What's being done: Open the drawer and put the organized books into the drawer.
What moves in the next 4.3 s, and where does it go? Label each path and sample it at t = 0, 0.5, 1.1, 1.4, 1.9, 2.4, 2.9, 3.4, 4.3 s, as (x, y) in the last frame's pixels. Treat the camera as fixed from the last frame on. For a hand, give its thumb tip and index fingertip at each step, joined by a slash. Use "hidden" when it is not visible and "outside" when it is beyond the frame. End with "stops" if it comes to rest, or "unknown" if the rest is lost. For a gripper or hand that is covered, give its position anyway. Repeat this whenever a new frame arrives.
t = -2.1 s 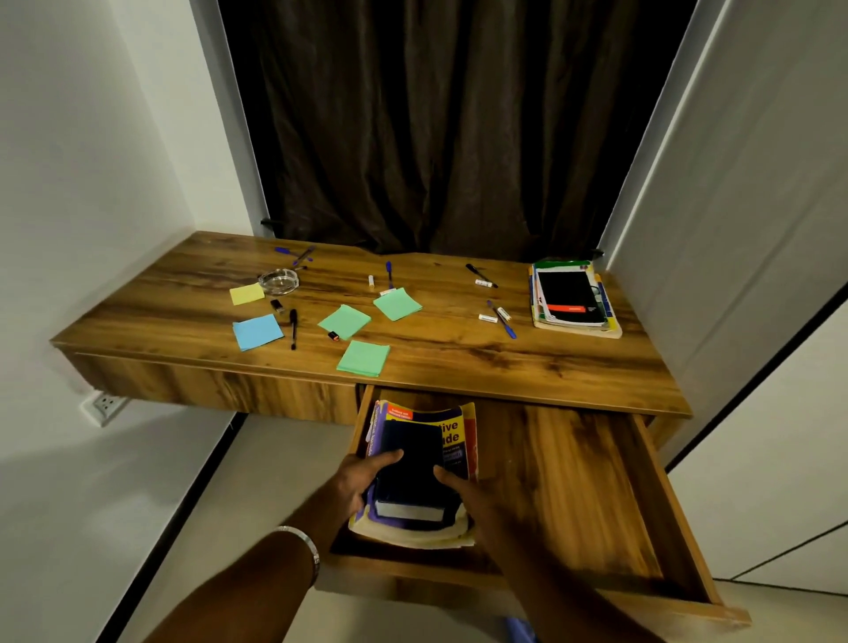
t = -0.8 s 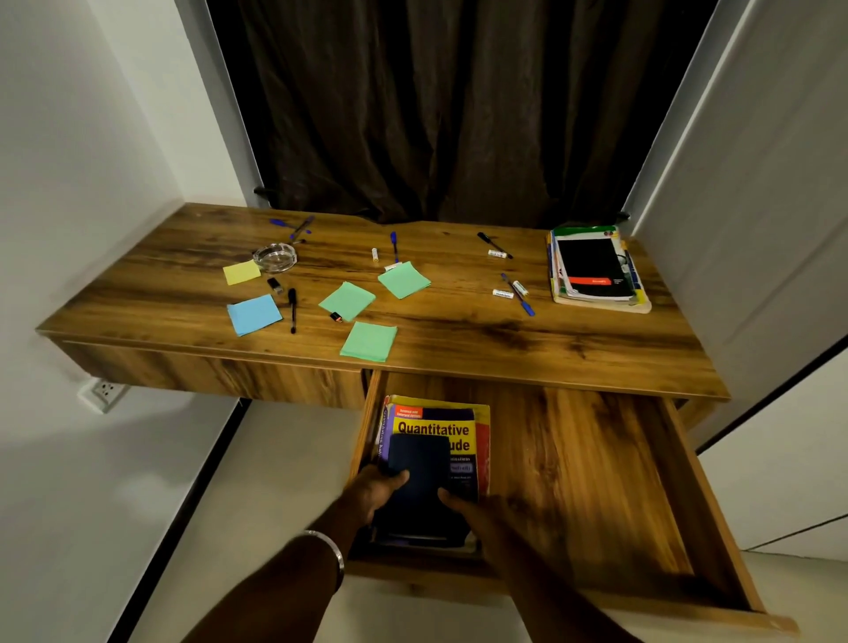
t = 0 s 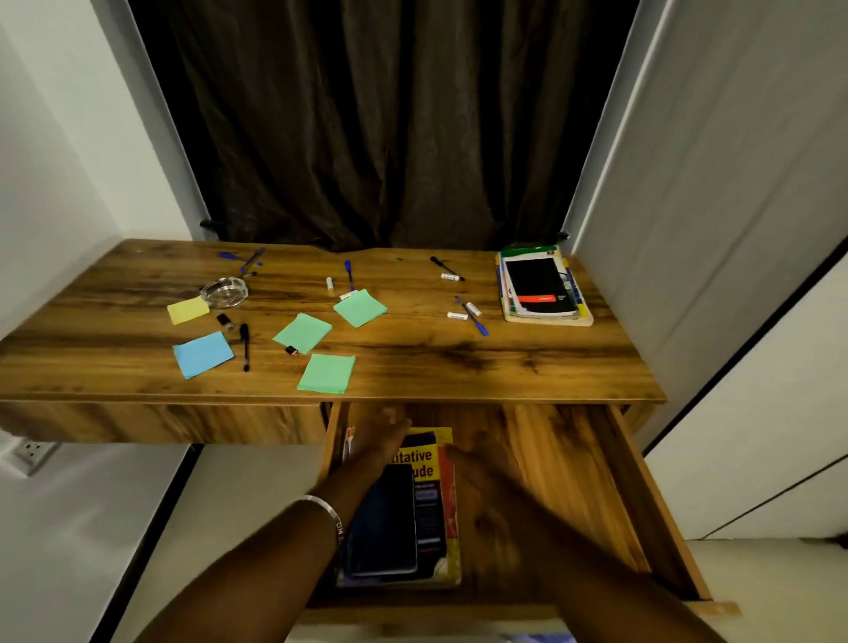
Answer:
book stack with black and orange notebook on top: (541, 285) (541, 285) (541, 285) (543, 283) (536, 289) (538, 294) (552, 284) (553, 295) (561, 446)
left hand: (408, 419)/(396, 414) (482, 327)/(481, 334) (538, 280)/(534, 287) (534, 271)/(533, 278) (532, 273)/(525, 280) (535, 289)/(524, 287) (546, 286)/(536, 276) (545, 300)/(530, 291) (547, 473)/(505, 448)
right hand: (443, 446)/(469, 432) (527, 349)/(537, 354) (583, 297)/(593, 301) (577, 291)/(585, 291) (561, 284)/(573, 294) (557, 294)/(572, 297) (577, 289)/(589, 282) (581, 305)/(594, 296) (599, 480)/(624, 461)

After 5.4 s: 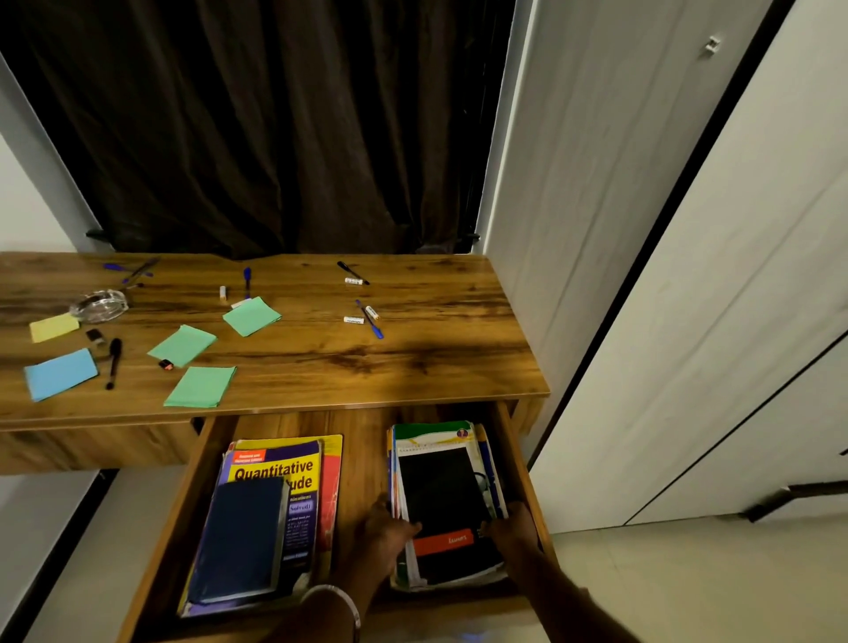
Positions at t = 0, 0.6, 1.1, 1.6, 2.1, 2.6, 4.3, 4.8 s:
wooden drawer: (355, 530) (355, 530) (355, 530) (355, 530) (360, 544) (355, 542) (376, 426) (377, 427)
left hand: (425, 530)/(397, 502) (416, 545)/(399, 518) (407, 541)/(403, 520) (364, 555)/(375, 583) outside outside/(320, 638) (339, 423)/(341, 411) unknown
right hand: (483, 527)/(490, 510) (484, 543)/(490, 524) (462, 532)/(466, 507) (442, 571)/(445, 565) outside outside (377, 416)/(384, 418) unknown

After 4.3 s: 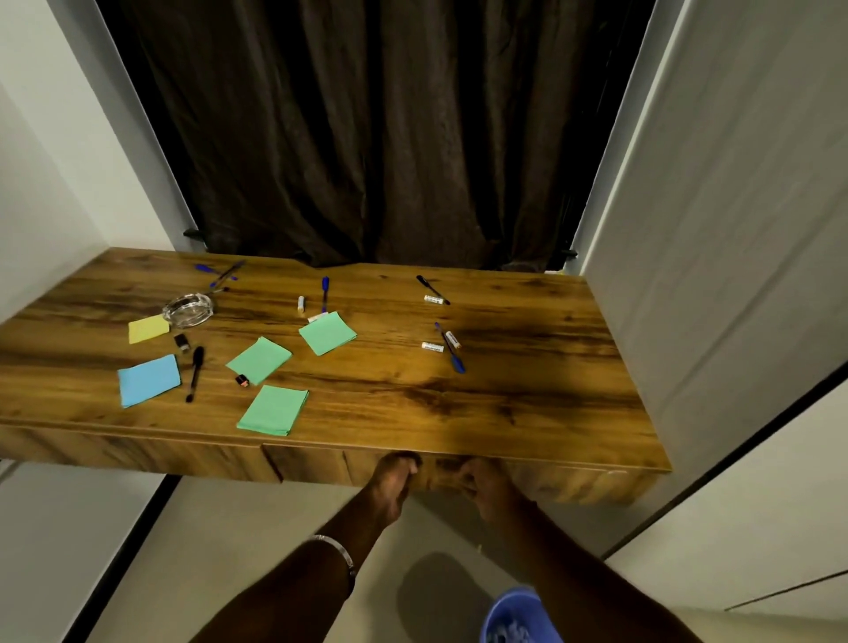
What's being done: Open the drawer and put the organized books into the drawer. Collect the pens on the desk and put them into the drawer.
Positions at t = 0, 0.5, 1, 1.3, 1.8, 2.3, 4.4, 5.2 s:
blue pen: (450, 350) (450, 350) (450, 350) (450, 350) (448, 346) (435, 336) (376, 296) (304, 295)
black pen: (432, 289) (432, 289) (432, 289) (432, 289) (432, 289) (432, 289) (404, 280) (314, 297)

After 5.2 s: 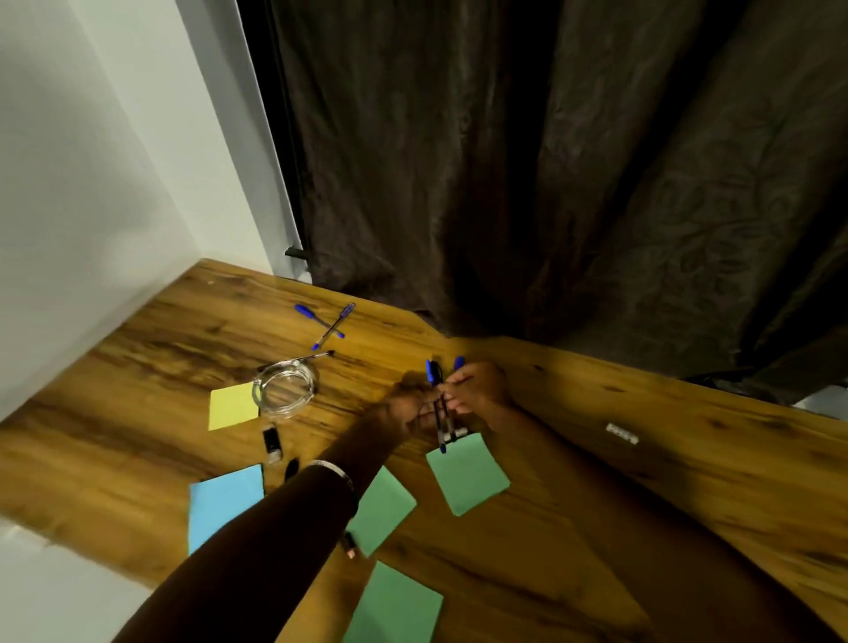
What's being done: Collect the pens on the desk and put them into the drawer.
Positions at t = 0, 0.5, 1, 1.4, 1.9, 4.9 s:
blue pen: (458, 367) (457, 379) (412, 371) (354, 389) hidden hidden
blue pen: (334, 326) (334, 326) (334, 326) (334, 326) (334, 326) (301, 313)
bunch of blue and black pens: hidden (380, 395) (365, 395) (335, 397) (259, 408) (245, 321)
left hand: (435, 394)/(445, 393) (386, 385)/(390, 384) (368, 382)/(375, 383) (343, 383)/(345, 384) (277, 394)/(280, 394) (258, 284)/(261, 307)
right hand: (445, 390)/(451, 392) (435, 382)/(442, 379) (391, 377)/(395, 386) (333, 412)/(339, 413) (283, 450)/(302, 456) (265, 323)/(273, 329)

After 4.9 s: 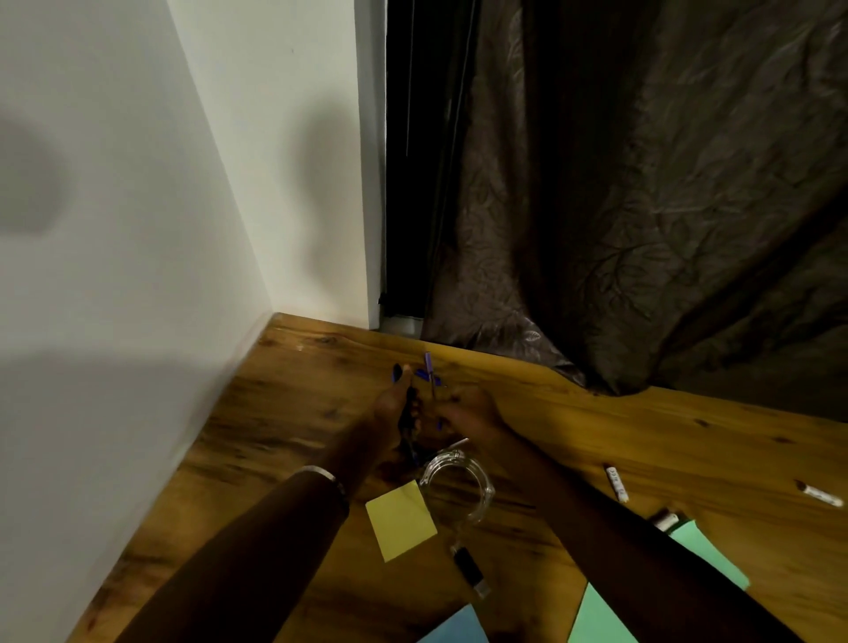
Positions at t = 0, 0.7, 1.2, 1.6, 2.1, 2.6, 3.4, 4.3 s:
black pen: (445, 449) (445, 449) (424, 431) (408, 417) hidden hidden hidden hidden
bunch of blue and black pens: (407, 414) (403, 409) (382, 408) (386, 409) (383, 410) (379, 418) (389, 449) outside
left hand: (413, 363)/(425, 394) (414, 374)/(414, 398) (394, 385)/(396, 400) (391, 377)/(401, 395) (392, 392)/(395, 401) (388, 394)/(390, 403) (400, 427)/(398, 441) outside
right hand: (426, 411)/(430, 415) (470, 413)/(466, 413) (474, 423)/(465, 421) (417, 416)/(419, 424) unknown

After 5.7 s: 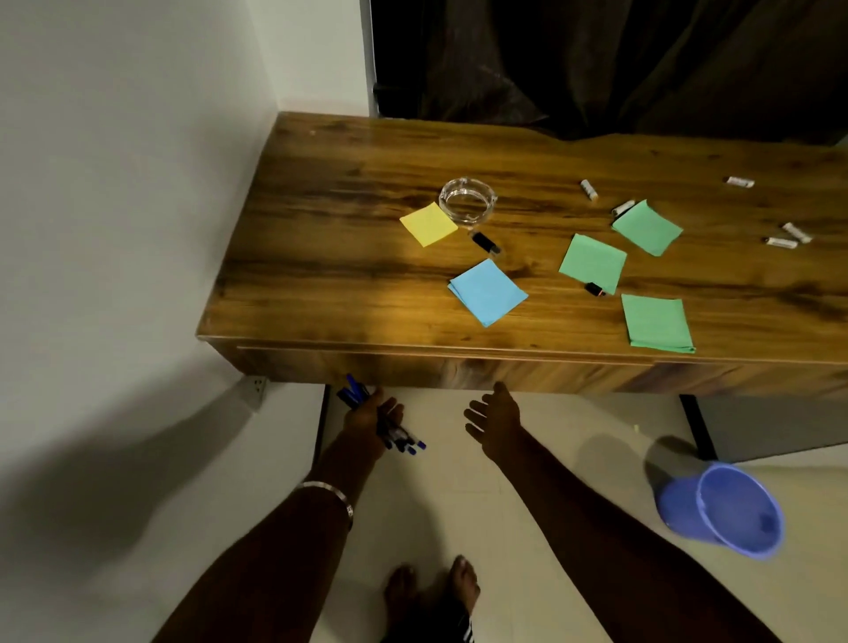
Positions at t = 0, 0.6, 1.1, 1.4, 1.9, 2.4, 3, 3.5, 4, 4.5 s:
wooden drawer: (457, 371) (444, 373) (443, 385) (445, 390) (444, 416) (448, 453) (452, 486) stops
bunch of blue and black pens: (380, 416) (388, 407) (387, 426) (385, 453) (382, 525) (378, 595) (379, 624) outside (376, 642) (350, 524)
left hand: (385, 391)/(385, 392) (383, 384)/(386, 380) (378, 402)/(384, 394) (382, 421)/(385, 419) (377, 501)/(378, 477) (373, 571)/(375, 533) (374, 589)/(383, 580) (413, 641)/outside (401, 594)/(410, 627) (364, 502)/(367, 514)
right hand: (492, 384)/(478, 397) (486, 382)/(463, 376) (490, 400)/(460, 396) (496, 426)/(463, 424) (497, 490)/(462, 480) (504, 553)/(467, 540) (495, 580)/(476, 587) (438, 630)/outside (406, 613)/(394, 639) (366, 523)/(369, 506)

